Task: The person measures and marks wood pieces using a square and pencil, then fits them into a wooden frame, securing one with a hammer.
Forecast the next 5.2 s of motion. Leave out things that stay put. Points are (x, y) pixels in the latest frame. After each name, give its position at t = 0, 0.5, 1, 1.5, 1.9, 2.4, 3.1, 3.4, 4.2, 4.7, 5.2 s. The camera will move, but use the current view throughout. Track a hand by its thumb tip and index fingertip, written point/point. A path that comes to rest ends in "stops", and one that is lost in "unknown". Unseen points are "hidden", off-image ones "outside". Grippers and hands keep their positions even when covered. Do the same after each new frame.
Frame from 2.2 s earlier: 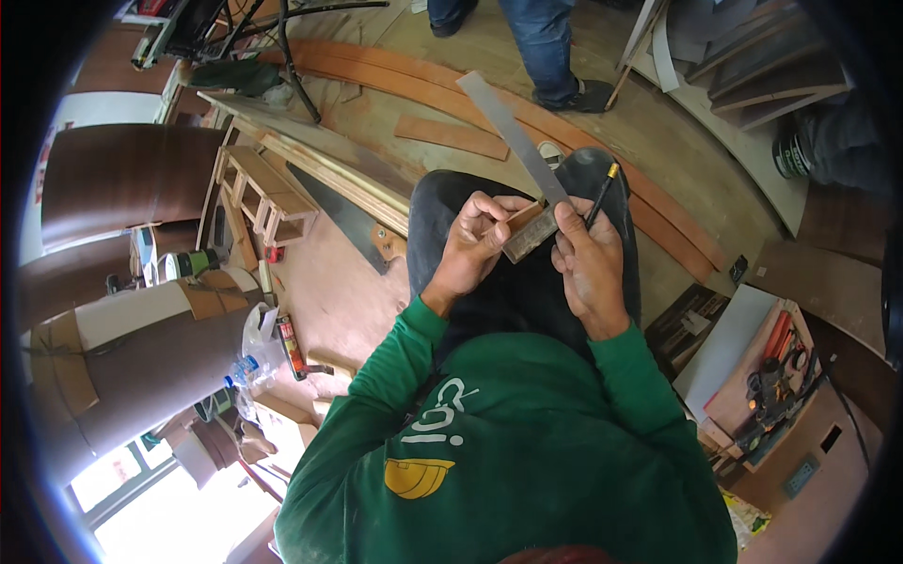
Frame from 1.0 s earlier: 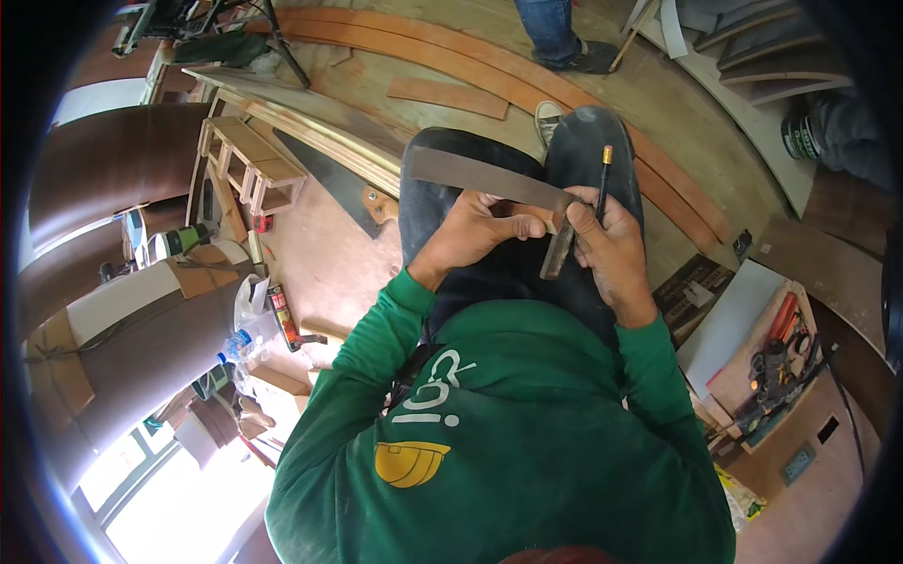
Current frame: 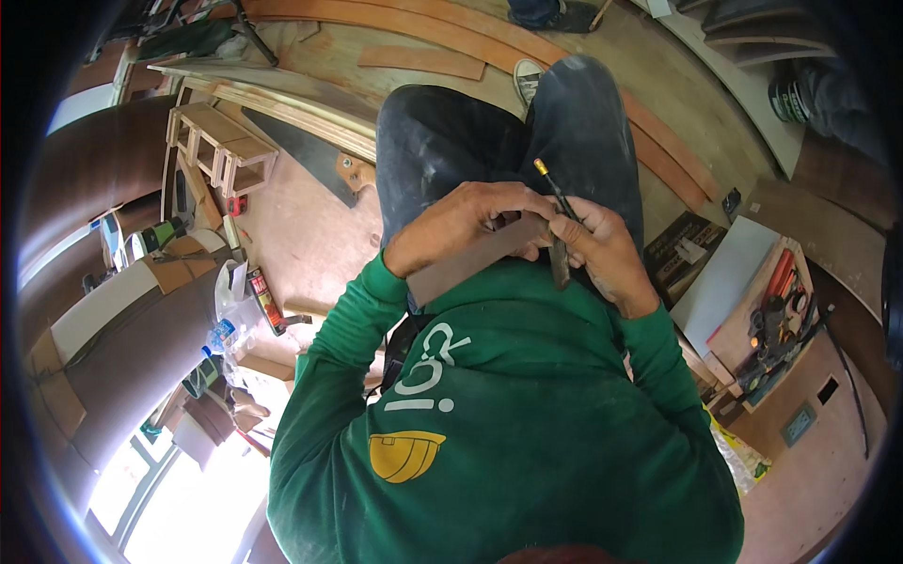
metal try square: (497, 247) (484, 234) (488, 262) (482, 255) (484, 270) (499, 272) (503, 183) (334, 210) hidden hidden (314, 209)
black pencil with yellow end: (559, 195) (552, 197) (549, 207) (546, 209) (548, 213) (555, 212) (559, 146) (348, 155) (485, 14) (510, 14) outside
small wood block: (538, 235) (530, 230) (536, 242) (533, 240) (532, 249) (532, 250) (398, 162) (285, 229) (253, 225) stops
flat reddish wood plank: (422, 61) (422, 61) (422, 61) (422, 61) (422, 61) (422, 61) (422, 61) (422, 61) (422, 61) (426, 52) (357, 19)
left hand: (535, 255)/(554, 219) (526, 242)/(531, 218) (532, 256)/(538, 226) (533, 262)/(536, 226) (529, 269)/(551, 229) (531, 273)/(546, 238) (407, 184)/(388, 152) (277, 231)/(267, 228) (419, 66)/(411, 72) (426, 45)/(419, 55) (326, 12)/(343, 18)
right hand: (556, 215)/(539, 204) (553, 220)/(536, 210) (554, 229)/(543, 222) (551, 234)/(541, 217) (550, 241)/(540, 231) (550, 241)/(545, 233) (532, 177)/(522, 164) (345, 182)/(348, 169) (490, 23)/(490, 34) (505, 18)/(505, 27) (465, 8)/outside

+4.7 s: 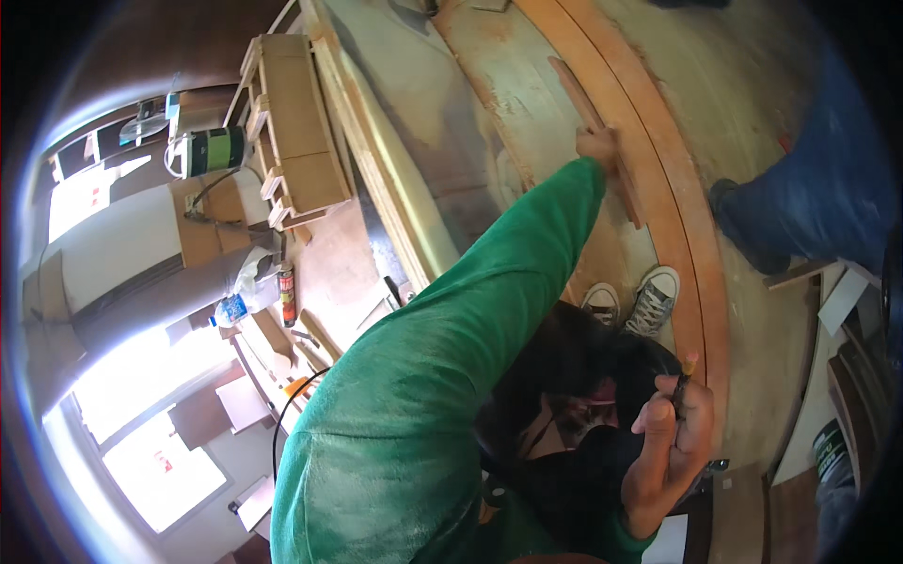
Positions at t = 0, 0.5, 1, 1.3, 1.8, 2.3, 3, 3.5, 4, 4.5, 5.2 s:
black pencil with yellow end: (681, 386) (708, 340) (560, 400) (559, 388) (537, 462) (501, 471) (523, 505) (483, 478) (505, 475) (525, 483) (657, 556)
small wood block: (302, 234) (302, 234) (302, 234) (302, 234) (302, 234) (326, 224) (321, 357) (322, 409) (320, 394) (332, 422) (354, 436)
flat reddish wood plank: (598, 138) (529, 166) (497, 348) (501, 348) (468, 392) (444, 388) (448, 419) (428, 422) (444, 413) (434, 431) (538, 472)
left hand: (604, 128)/(589, 130) (489, 107)/(516, 114) (395, 312)/(377, 283) (392, 299)/(384, 285) (356, 266)/(342, 250) (340, 210)/(325, 203) (343, 337)/(356, 308) (359, 383)/(346, 358) (360, 364)/(355, 343) (373, 386)/(370, 369) (436, 420)/(441, 409)
right hand: (666, 401)/(663, 383) (657, 334)/(705, 289) (527, 405)/(539, 375) (523, 401)/(537, 370) (507, 464)/(533, 439) (492, 473)/(505, 456) (525, 510)/(520, 489) (488, 489)/(488, 466) (516, 486)/(510, 468) (522, 491)/(530, 474) (631, 538)/(663, 525)

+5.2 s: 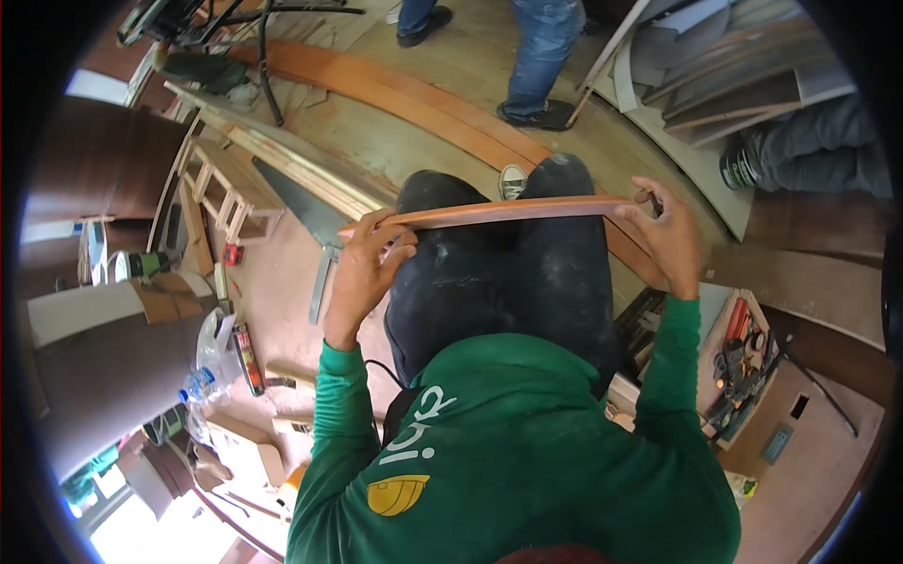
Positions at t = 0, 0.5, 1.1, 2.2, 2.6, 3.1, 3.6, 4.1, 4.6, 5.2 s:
black pencil with yellow end: (653, 203) (601, 158) (531, 111) (672, 148) (643, 168) (506, 184) (532, 153) (526, 198) (529, 190) (442, 230)
small wood block: (353, 231) (365, 308) (301, 342) hidden hidden hidden hidden hidden hidden (304, 188)
flat reddish wood plank: (501, 211) (490, 222) (432, 209) (309, 263) stops
L-shaped wood piece: (195, 228) (195, 228) (195, 228) (178, 235) (184, 226) (181, 274) (424, 224) (421, 258) (419, 245) (387, 215)
left hand: (412, 253)/(410, 238) (439, 306)/(436, 294) (394, 297)/(385, 284) (217, 249)/(199, 251) (213, 250)/(195, 262) (226, 324)/(190, 326) (377, 261)/(360, 224) (361, 279)/(359, 271) (355, 244)/(357, 234) (335, 186)/(336, 177)
right hand: (617, 209)/(625, 191) (609, 151)/(600, 148) (483, 129)/(513, 113) (641, 153)/(645, 146) (603, 168)/(605, 160) (468, 207)/(456, 195) (498, 171)/(503, 164) (504, 232)/(489, 197) (510, 203)/(502, 195) (453, 239)/(445, 214)

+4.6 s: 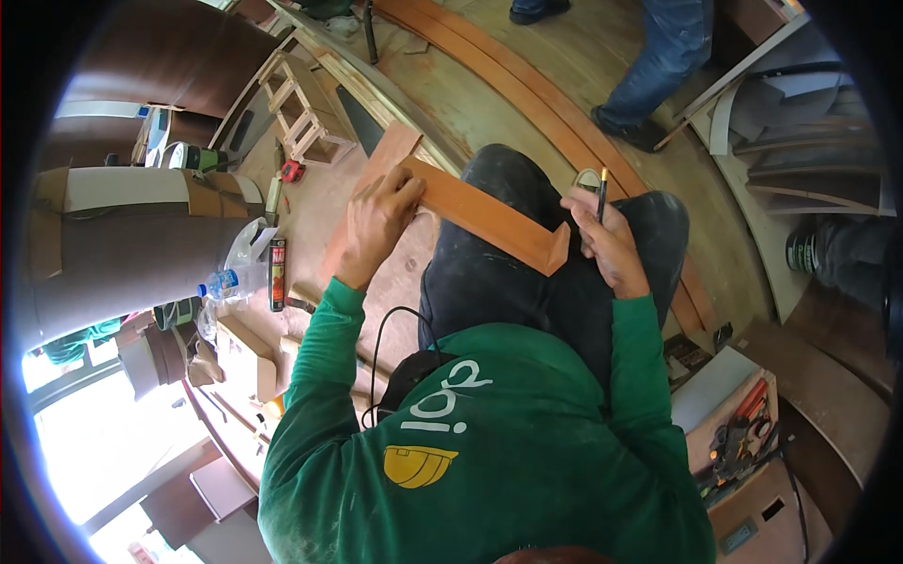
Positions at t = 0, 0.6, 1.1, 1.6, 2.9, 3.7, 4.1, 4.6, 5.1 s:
black pencil with yellow end: (601, 197) (505, 209) (521, 198) (535, 197) (515, 183) (532, 134) (612, 148) (593, 157) (558, 160)
small wood block: hidden (395, 121) (403, 124) (425, 118) (435, 128) (507, 151) (571, 158) (542, 180) (534, 158)
L-shaped wood piece: (480, 214) (456, 176) (460, 178) (464, 178) (489, 185) (454, 227) (469, 197) (467, 203) (461, 194)
left hand: (416, 195)/(420, 186) (413, 133)/(415, 126) (406, 123)/(398, 102) (426, 117)/(425, 97) (460, 120)/(452, 115) (513, 180)/(504, 125) (494, 182)/(489, 143) (530, 197)/(521, 167) (509, 187)/(503, 172)
right hand: (579, 203)/(573, 194) (513, 220)/(513, 193) (521, 215)/(526, 188) (527, 212)/(531, 186) (520, 199)/(536, 192) (515, 141)/(522, 134) (588, 144)/(588, 148) (556, 155)/(563, 162) (518, 174)/(521, 162)

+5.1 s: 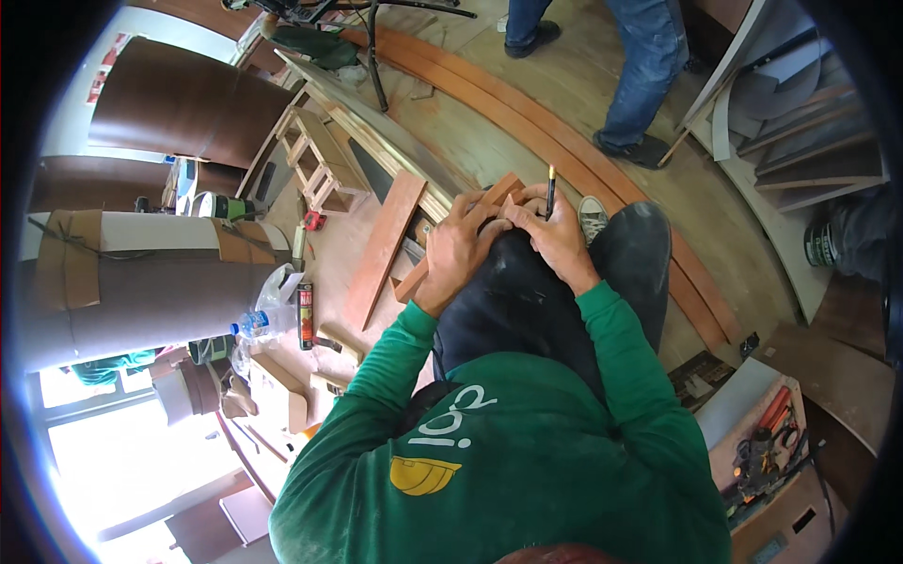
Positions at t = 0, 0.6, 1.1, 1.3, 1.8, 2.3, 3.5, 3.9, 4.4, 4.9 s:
black pencil with yellow end: (550, 193) (540, 210) (547, 226) (547, 224) (550, 224) (564, 220) (407, 282) (417, 266) (426, 187) (465, 204)
small wood block: (528, 195) (523, 202) (520, 206) (521, 207) (524, 212) (529, 213) (405, 300) (425, 289) stops
L-shaped wood piece: (459, 235) (460, 245) (461, 251) (462, 251) (463, 255) (464, 251) (303, 220) (292, 276) (322, 284) (400, 256)
left hand: (507, 225)/(500, 211) (518, 222)/(493, 193) (526, 221)/(510, 203) (526, 221)/(509, 201) (516, 229)/(512, 206) (517, 226)/(512, 206) (330, 207)/(331, 182) (303, 240)/(292, 223) (341, 260)/(336, 244) (426, 257)/(433, 235)
right hand: (513, 211)/(517, 199) (526, 212)/(534, 193) (534, 220)/(541, 203) (535, 220)/(543, 202) (531, 224)/(547, 207) (534, 223)/(552, 208) (421, 299)/(423, 283) (429, 272)/(440, 262) (400, 183)/(414, 213) (448, 225)/(452, 224)

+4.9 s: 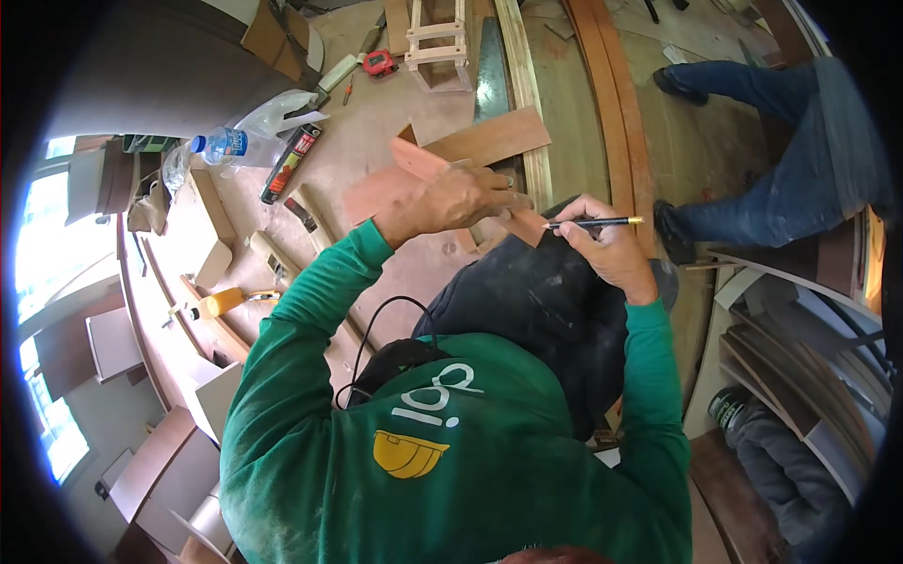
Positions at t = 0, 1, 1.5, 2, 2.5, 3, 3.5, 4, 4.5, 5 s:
black pencil with yellow end: (593, 223) (594, 221) (589, 221) (671, 223) (659, 249) (634, 242) (531, 108) (560, 132) (430, 121) (507, 153)
flat reddish wood plank: (459, 151) (459, 151) (459, 151) (459, 151) (459, 151) (459, 151) (436, 175) (423, 177) (365, 186) (315, 192)
L-shaped wood piece: (468, 192) (468, 191) (467, 192) (476, 185) (509, 73) (369, 120) (361, 156) (315, 177) (310, 178) (434, 136)
left hand: (496, 215)/(522, 202) (505, 215)/(524, 200) (505, 217)/(523, 201) (512, 212)/(525, 180) (548, 97)/(531, 77) (393, 81)/(376, 78) (384, 128)/(374, 127) (330, 137)/(326, 146) (325, 147)/(319, 149) (469, 92)/(452, 89)
right hand: (562, 225)/(560, 221) (560, 222)/(562, 222) (558, 223)/(559, 222) (658, 206)/(642, 206) (656, 229)/(645, 227) (616, 206)/(612, 199) (513, 129)/(534, 125) (526, 128)/(530, 136) (431, 124)/(442, 124) (472, 148)/(466, 149)

